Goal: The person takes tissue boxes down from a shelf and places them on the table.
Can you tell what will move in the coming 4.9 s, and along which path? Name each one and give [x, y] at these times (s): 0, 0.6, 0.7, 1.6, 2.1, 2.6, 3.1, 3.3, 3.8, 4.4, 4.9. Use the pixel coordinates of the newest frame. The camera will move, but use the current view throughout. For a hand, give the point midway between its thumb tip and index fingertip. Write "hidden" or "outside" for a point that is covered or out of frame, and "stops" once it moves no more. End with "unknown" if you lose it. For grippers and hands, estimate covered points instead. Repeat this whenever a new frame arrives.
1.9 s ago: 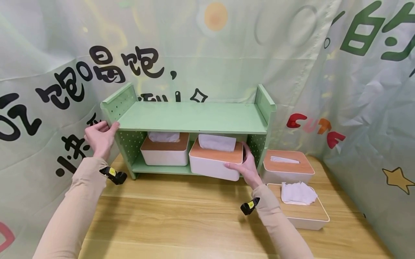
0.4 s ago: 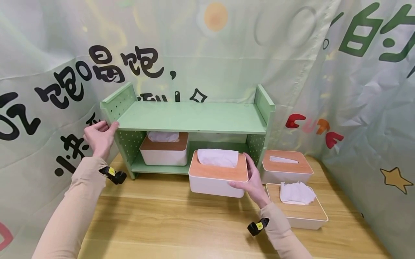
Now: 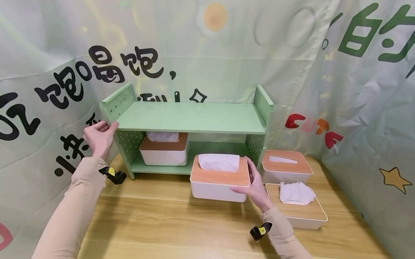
white tissue box with wooden lid: [220, 178] [220, 183] [220, 183] [221, 189] [222, 191] [222, 194] [222, 195] stops
right hand: [242, 172] [242, 178] [242, 178] [244, 183] [244, 185] [245, 188] [245, 189] [245, 190] [244, 191] [244, 192] [246, 194]

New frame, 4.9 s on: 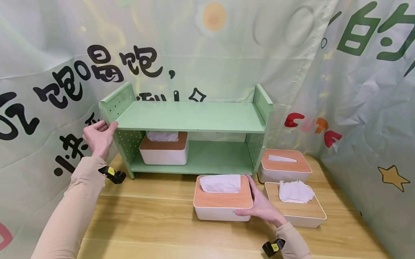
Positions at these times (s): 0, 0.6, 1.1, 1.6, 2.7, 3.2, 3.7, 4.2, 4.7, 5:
right hand: [246, 193] [248, 194] [248, 194] [249, 194] [249, 194] [250, 195] [250, 190] [256, 179] [249, 174] [230, 163]

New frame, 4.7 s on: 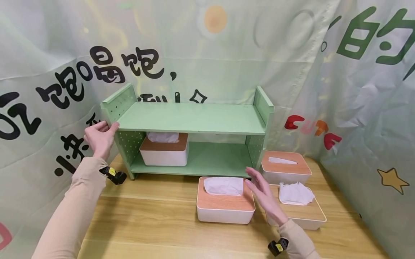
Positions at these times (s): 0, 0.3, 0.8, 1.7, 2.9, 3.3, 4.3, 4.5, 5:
right hand: [249, 175] [230, 165] [199, 148] [186, 145] [184, 145] [184, 146] [181, 138] [181, 138] [185, 139]

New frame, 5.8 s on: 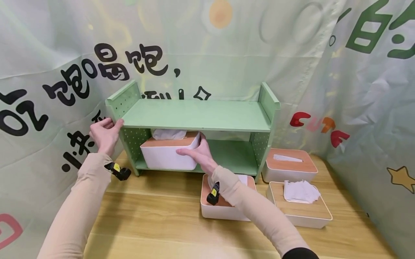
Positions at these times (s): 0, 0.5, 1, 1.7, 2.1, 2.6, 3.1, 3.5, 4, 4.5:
white tissue box with wooden lid: [169, 151] [168, 155] [165, 163] [161, 171] [159, 175] [157, 180] [157, 183] [156, 185] [156, 188] [157, 190]
right hand: [192, 140] [192, 145] [189, 152] [181, 160] [179, 163] [174, 167] [172, 170] [171, 173] [168, 182] [177, 183]

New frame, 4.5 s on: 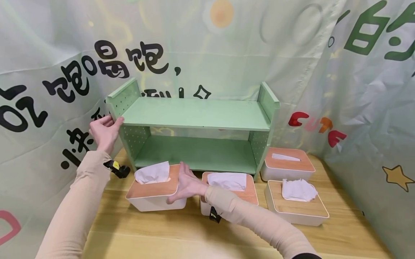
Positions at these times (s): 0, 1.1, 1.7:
right hand: [177, 181] [184, 189] unknown

